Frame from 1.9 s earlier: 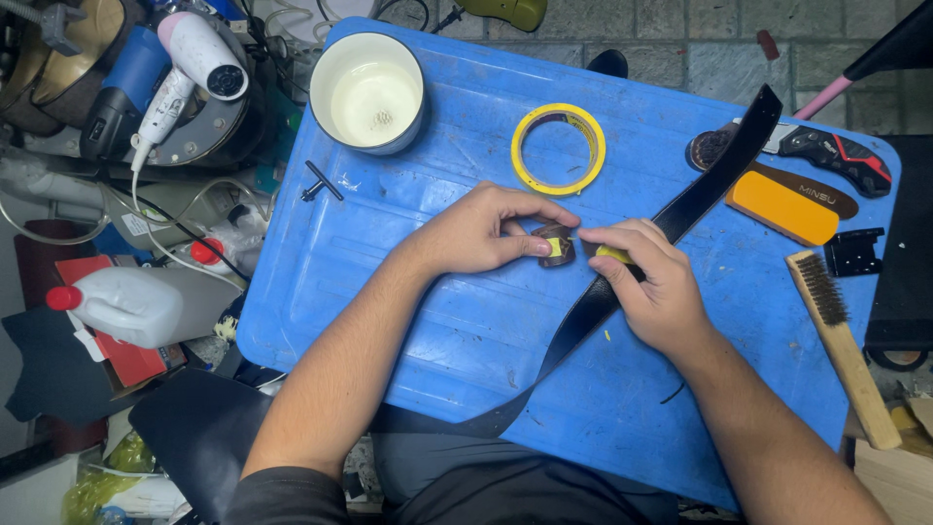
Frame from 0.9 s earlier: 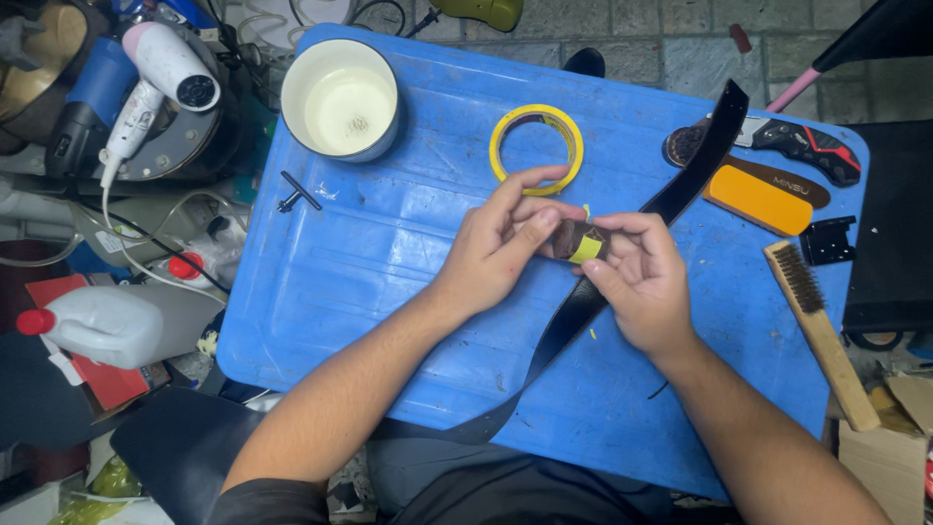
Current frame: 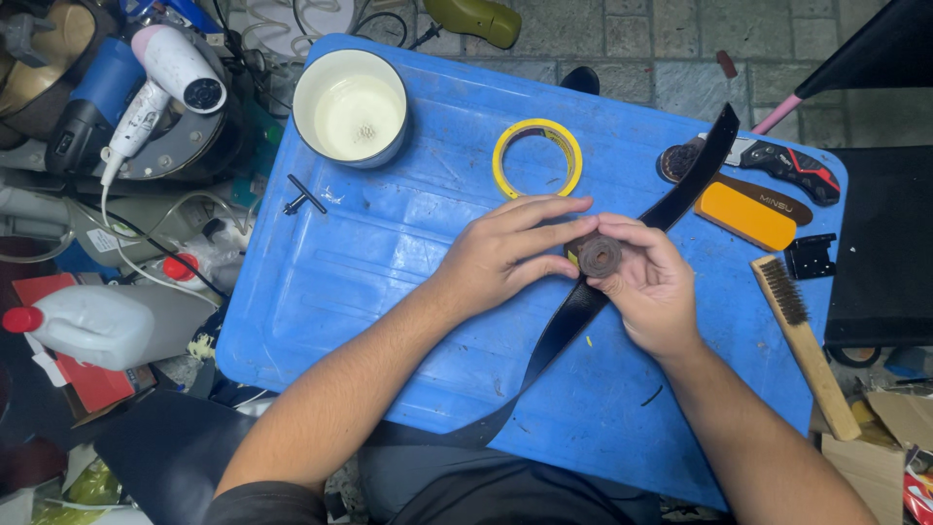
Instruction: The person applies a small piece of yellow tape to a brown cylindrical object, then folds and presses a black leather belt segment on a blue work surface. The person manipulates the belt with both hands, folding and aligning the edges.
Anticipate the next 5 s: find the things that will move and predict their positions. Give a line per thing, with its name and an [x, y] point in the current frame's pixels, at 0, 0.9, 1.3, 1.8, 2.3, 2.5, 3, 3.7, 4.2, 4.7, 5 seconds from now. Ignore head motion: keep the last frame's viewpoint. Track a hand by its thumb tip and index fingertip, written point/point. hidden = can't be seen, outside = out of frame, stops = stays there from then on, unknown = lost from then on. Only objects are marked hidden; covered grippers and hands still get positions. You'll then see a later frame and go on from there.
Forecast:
brown leather roll: [598, 257] [427, 192] [409, 200] stops
yellow-handled blade: hidden [610, 245] [634, 242] [602, 254] [577, 264] [662, 233] [704, 250] stops
black leather belt strip: [577, 311] [577, 311] [577, 311] [614, 278] [596, 282] [528, 279] [554, 332] [591, 348] [554, 342] [546, 343] [561, 342]
left hand: [572, 280]/[593, 221] [441, 193]/[425, 177] [401, 216]/[379, 197] [559, 331]/[567, 289] [571, 304]/[581, 274] [526, 294]/[545, 252] [543, 405]/[569, 357] [568, 236]/[546, 213] [559, 254]/[563, 229] [577, 259]/[581, 239] [583, 253]/[588, 229]
right hand: [593, 276]/[607, 228] [649, 226]/[644, 239] [640, 264]/[653, 237] [610, 263]/[613, 242] [597, 268]/[589, 244] [680, 235]/[676, 219] [581, 268]/[598, 225] [567, 277]/[581, 244] [599, 272]/[612, 274] [600, 255]/[594, 234] [603, 255]/[599, 231]

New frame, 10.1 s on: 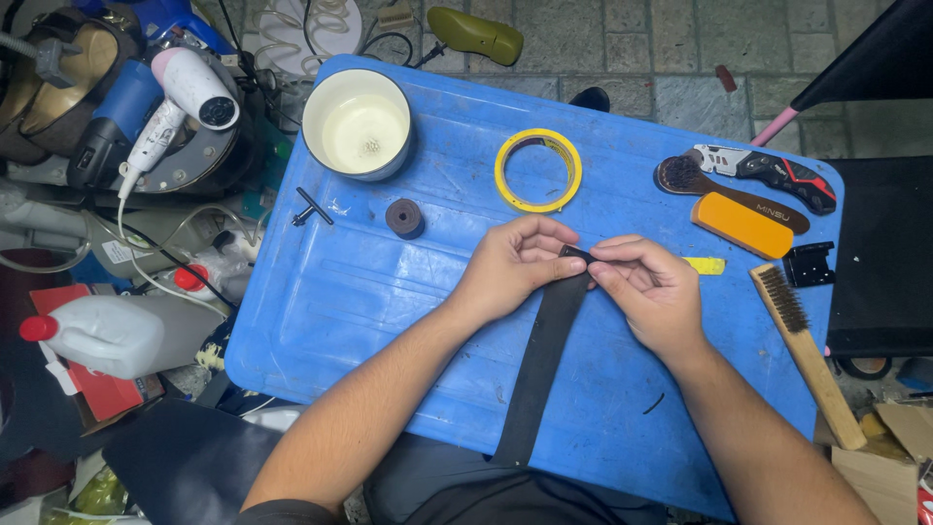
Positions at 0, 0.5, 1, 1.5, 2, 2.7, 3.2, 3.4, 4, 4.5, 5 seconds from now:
black leather belt strip: [541, 359] [527, 369] [506, 364] [530, 358] [536, 354] [539, 353] [535, 352] [535, 351] [531, 354] [524, 351] [506, 353]
left hand: [577, 266]/[574, 238] [573, 296]/[565, 248] [570, 299]/[573, 281] [585, 268]/[590, 257] [581, 264]/[586, 237] [576, 251]/[583, 236] [576, 252]/[581, 237] [573, 251]/[581, 234] [579, 256]/[587, 226] [573, 252]/[580, 232] [572, 281]/[573, 221]
right hand: [598, 274]/[596, 254] [586, 324]/[576, 272] [579, 321]/[580, 273] [582, 303]/[592, 244] [597, 268]/[592, 244] [596, 270]/[594, 243] [592, 270]/[597, 245] [592, 268]/[592, 241] [602, 263]/[601, 243] [594, 271]/[598, 242] [584, 307]/[581, 252]

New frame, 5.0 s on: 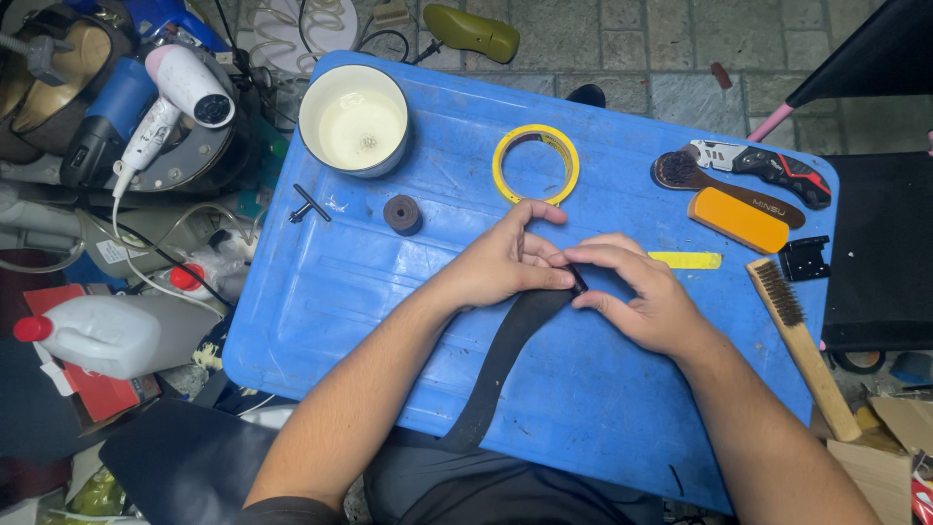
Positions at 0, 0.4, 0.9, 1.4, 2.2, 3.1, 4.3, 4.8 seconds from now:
black leather belt strip: [500, 353] [495, 352] [488, 352] [490, 352] [502, 349] [497, 338] [473, 348] [466, 351]
left hand: [564, 280]/[564, 221] [565, 276]/[569, 230] [562, 279]/[566, 271] [573, 262]/[572, 252] [563, 249]/[569, 231] [562, 242]/[569, 225] [573, 264]/[565, 251] [559, 273]/[561, 211]
right hand: [577, 306]/[572, 251] [570, 295]/[570, 255] [578, 287]/[581, 256] [568, 284]/[584, 235] [578, 269]/[583, 242] [575, 270]/[580, 242] [573, 273]/[569, 230] [558, 294]/[565, 230]

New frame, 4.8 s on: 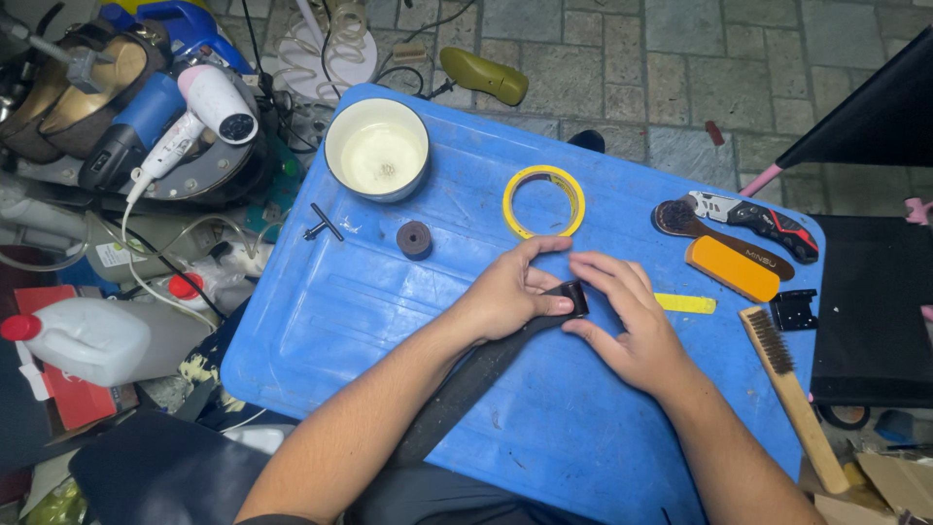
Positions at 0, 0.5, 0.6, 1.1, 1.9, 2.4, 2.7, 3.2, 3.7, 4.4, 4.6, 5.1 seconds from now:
black leather belt strip: [472, 376] [466, 376] [468, 374] [474, 375] [475, 376] [487, 372] [536, 390] [530, 384] [520, 379] [494, 380] [481, 380] [476, 377]
left hand: [567, 306]/[571, 248] [563, 314]/[565, 301] [568, 312]/[567, 299] [577, 305]/[575, 298] [579, 299]/[586, 282] [574, 286]/[590, 262] [572, 276]/[580, 249] [581, 293]/[593, 260] [581, 292]/[585, 264] [575, 329]/[581, 316] [570, 320]/[578, 310] [571, 310]/[576, 304]
right hand: [567, 326]/[578, 266] [577, 325]/[582, 281] [575, 322]/[582, 279] [567, 330]/[574, 274] [576, 322]/[587, 268] [554, 328]/[576, 284] [589, 325]/[591, 261] [599, 293]/[597, 267] [585, 310]/[595, 283] [597, 326]/[608, 294] [597, 325]/[610, 294] [589, 319]/[599, 294]

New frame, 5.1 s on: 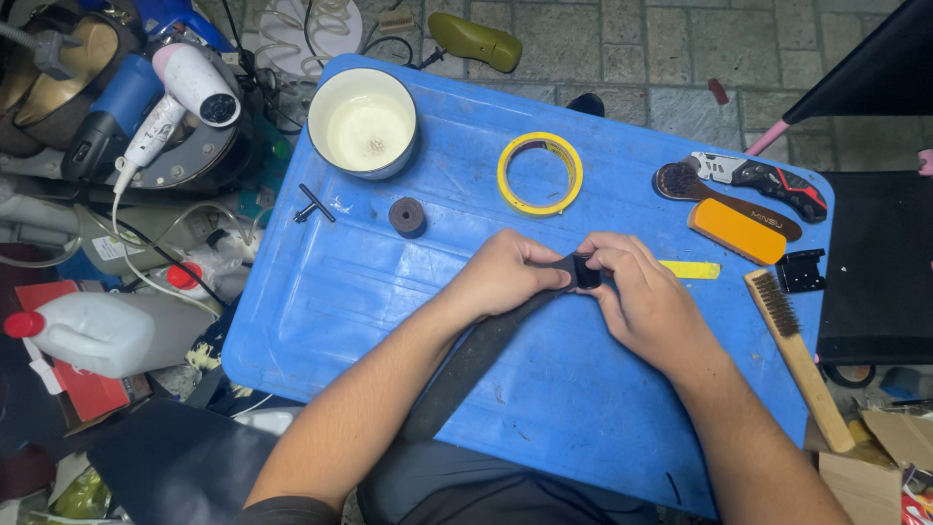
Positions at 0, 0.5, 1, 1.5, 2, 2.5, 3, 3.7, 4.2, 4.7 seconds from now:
black leather belt strip: [475, 351] [479, 354] [478, 350] [478, 353] [502, 351] [493, 352] [477, 355] [476, 364] [465, 355] [469, 355]
left hand: [570, 280]/[574, 274] [585, 274]/[581, 272] [580, 276]/[573, 277] [580, 273]/[543, 279] [576, 268]/[578, 242] [580, 272]/[584, 256] [572, 294]/[574, 287] [592, 285]/[557, 288] [580, 280]/[557, 285] [581, 285]/[572, 267]
right hand: [588, 288]/[597, 261] [577, 300]/[587, 240] [591, 293]/[600, 230] [579, 288]/[577, 240] [590, 271]/[591, 238] [579, 302]/[589, 244] [582, 308]/[588, 260] [589, 286]/[588, 252] [577, 294]/[593, 232] [574, 299]/[586, 235]

